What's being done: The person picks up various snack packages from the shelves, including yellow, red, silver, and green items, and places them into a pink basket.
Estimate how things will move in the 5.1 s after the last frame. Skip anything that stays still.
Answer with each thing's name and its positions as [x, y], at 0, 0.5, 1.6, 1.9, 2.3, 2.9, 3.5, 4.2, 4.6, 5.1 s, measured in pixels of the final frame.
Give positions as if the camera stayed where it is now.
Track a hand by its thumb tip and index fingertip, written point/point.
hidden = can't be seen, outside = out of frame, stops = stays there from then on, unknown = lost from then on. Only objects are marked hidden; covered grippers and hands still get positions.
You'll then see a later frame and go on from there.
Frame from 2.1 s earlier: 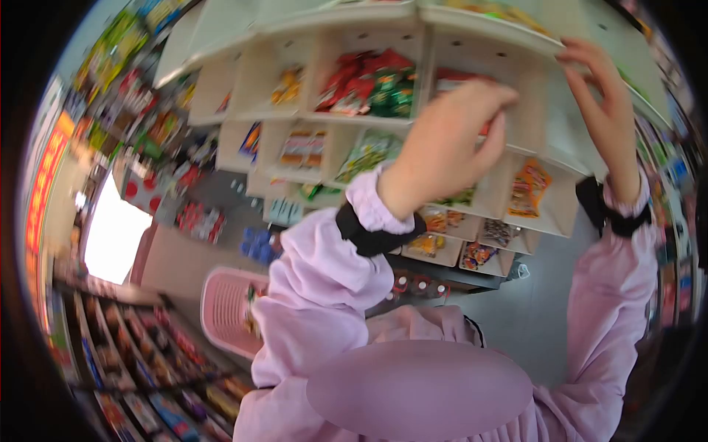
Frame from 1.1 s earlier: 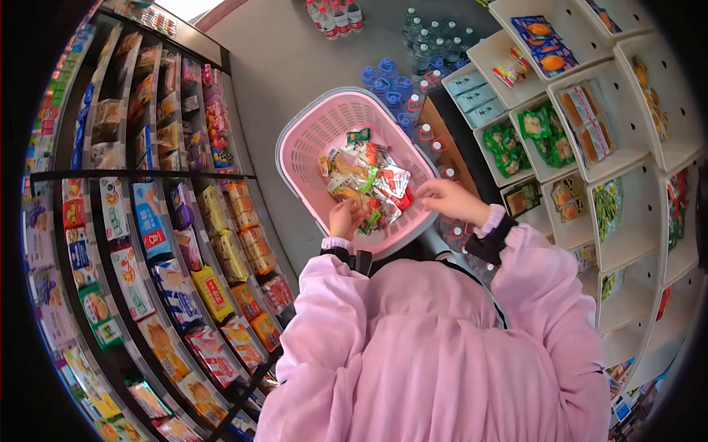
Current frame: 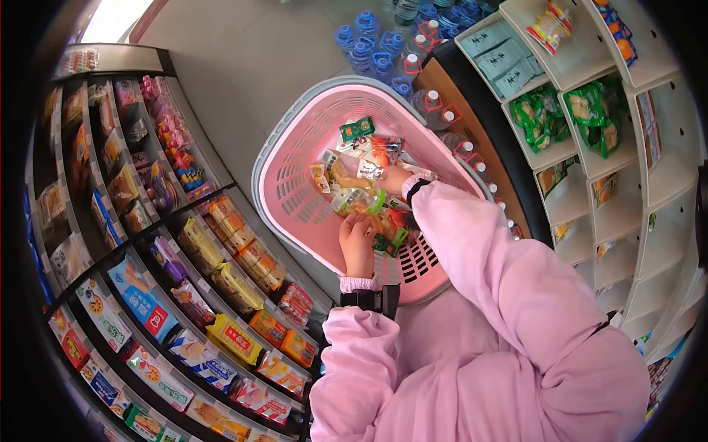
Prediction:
clear and green chicken foot pack: [354, 182] [410, 228] hidden hidden hidden hidden hidden hidden hidden hidden
silver snack pouch with red picture: [411, 185] [411, 185] [411, 185] [411, 185] [411, 185] [411, 185] [411, 185] [411, 185] [401, 181] [394, 187]
left hand: [360, 221]/[358, 212] [401, 245]/[411, 236] unknown
right hand: [378, 186]/[386, 185] [447, 265]/[454, 260] unknown

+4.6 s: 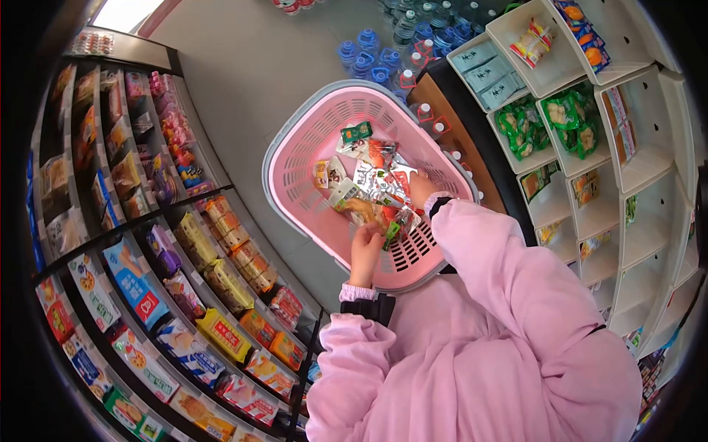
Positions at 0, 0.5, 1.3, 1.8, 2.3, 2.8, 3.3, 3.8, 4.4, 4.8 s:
silver snack pouch with red picture: [395, 180] [388, 185] [511, 237] [612, 304] [671, 324] hidden hidden hidden hidden hidden
left hand: [377, 235]/[377, 222] [383, 237]/[384, 226] [516, 282]/[508, 256] [601, 335]/[611, 316] [647, 360]/[661, 345] unknown
right hand: [413, 190]/[412, 178] [409, 183]/[411, 181] [539, 285]/[537, 269] [607, 337]/[604, 331] [652, 354]/[655, 345] unknown

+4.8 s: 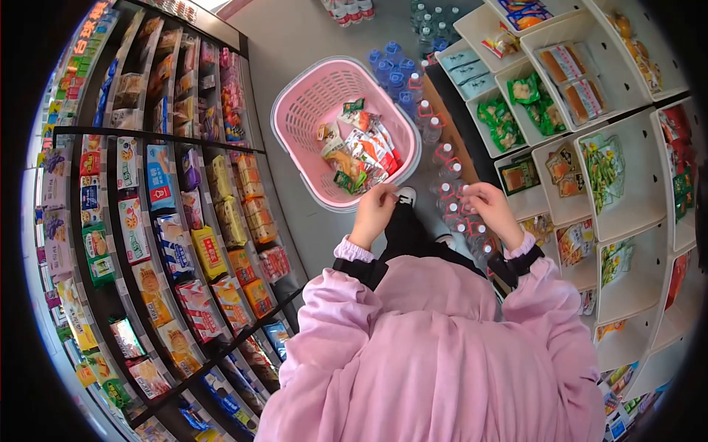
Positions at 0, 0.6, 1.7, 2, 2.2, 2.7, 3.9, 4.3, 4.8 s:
silver snack pouch with red picture: [367, 147] [367, 147] [352, 131] [365, 109] [401, 93] [614, 45] hidden hidden hidden
left hand: [390, 195]/[394, 189] [337, 167]/[340, 161] [337, 160]/[340, 158] [357, 133]/[363, 129] [386, 122]/[392, 116] [598, 69]/[594, 54] unknown
right hand: [472, 198]/[465, 193] [371, 155]/[369, 155] [364, 134]/[366, 134] [379, 109]/[382, 113] [420, 99]/[421, 102] [624, 125]/[630, 92] unknown

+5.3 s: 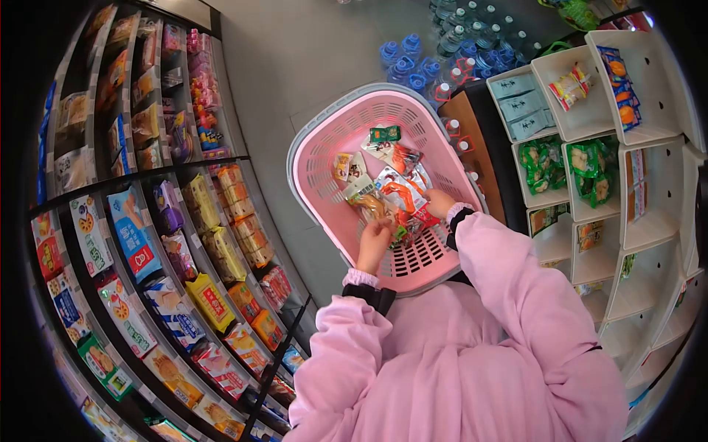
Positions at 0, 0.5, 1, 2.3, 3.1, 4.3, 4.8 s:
white and red chicken foot pouch: [405, 197] [397, 201] [429, 210] [647, 301] hidden hidden hidden
left hand: [387, 230]/[390, 222] [391, 237]/[394, 229] [435, 243]/[434, 237] [630, 373]/[648, 350] unknown
right hand: [427, 206]/[423, 196] [413, 211]/[418, 206] [478, 243]/[479, 240] [622, 376]/[629, 365] unknown

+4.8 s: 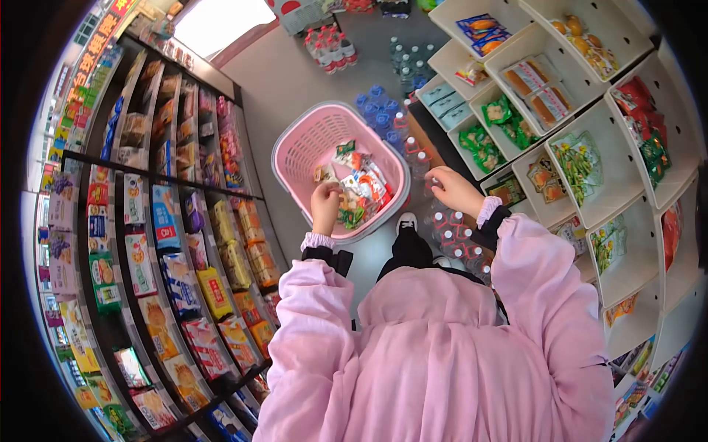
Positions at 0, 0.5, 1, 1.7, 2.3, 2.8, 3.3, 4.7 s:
white and red chicken foot pouch: [372, 185] [372, 185] [372, 185] [369, 180] [369, 158] [475, 153] [560, 54] hidden
left hand: [333, 192]/[338, 184] [345, 197]/[347, 194] [348, 193]/[349, 192] [346, 201]/[350, 199] [368, 181]/[369, 177] [462, 180]/[462, 165] [548, 81]/[544, 54] unknown
right hand: [437, 187]/[430, 179] [374, 188]/[368, 183] [373, 196]/[376, 196] [369, 186]/[373, 188] [381, 154]/[381, 150] [503, 163]/[503, 158] [598, 134]/[590, 113] unknown

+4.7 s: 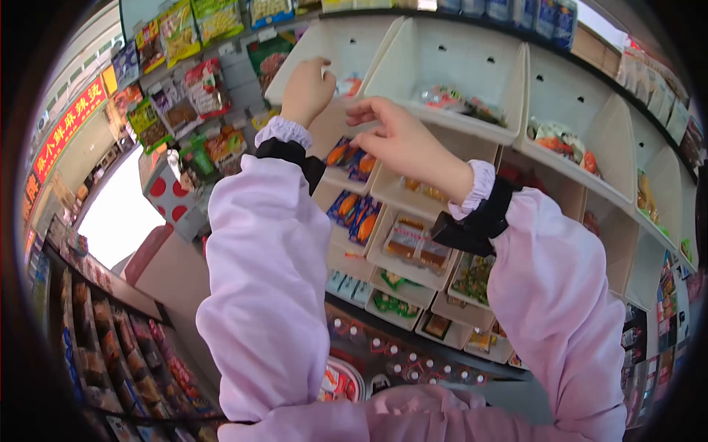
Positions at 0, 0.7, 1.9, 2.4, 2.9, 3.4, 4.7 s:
small dark green snack packet: [317, 414] [317, 414] [319, 413] [332, 405] [354, 390] [491, 359] [543, 229]
left hand: [327, 71]/[326, 61] [322, 402]/[320, 396] [306, 418]/[303, 413] [305, 418]/[295, 414] [332, 391]/[342, 386] [470, 374]/[472, 355] [509, 285]/[510, 274]
right hand: [361, 138]/[356, 114] [368, 394]/[363, 392] [323, 401]/[326, 399] [313, 414]/[315, 409] [366, 389]/[370, 384] [505, 345]/[496, 339] [555, 208]/[551, 202]

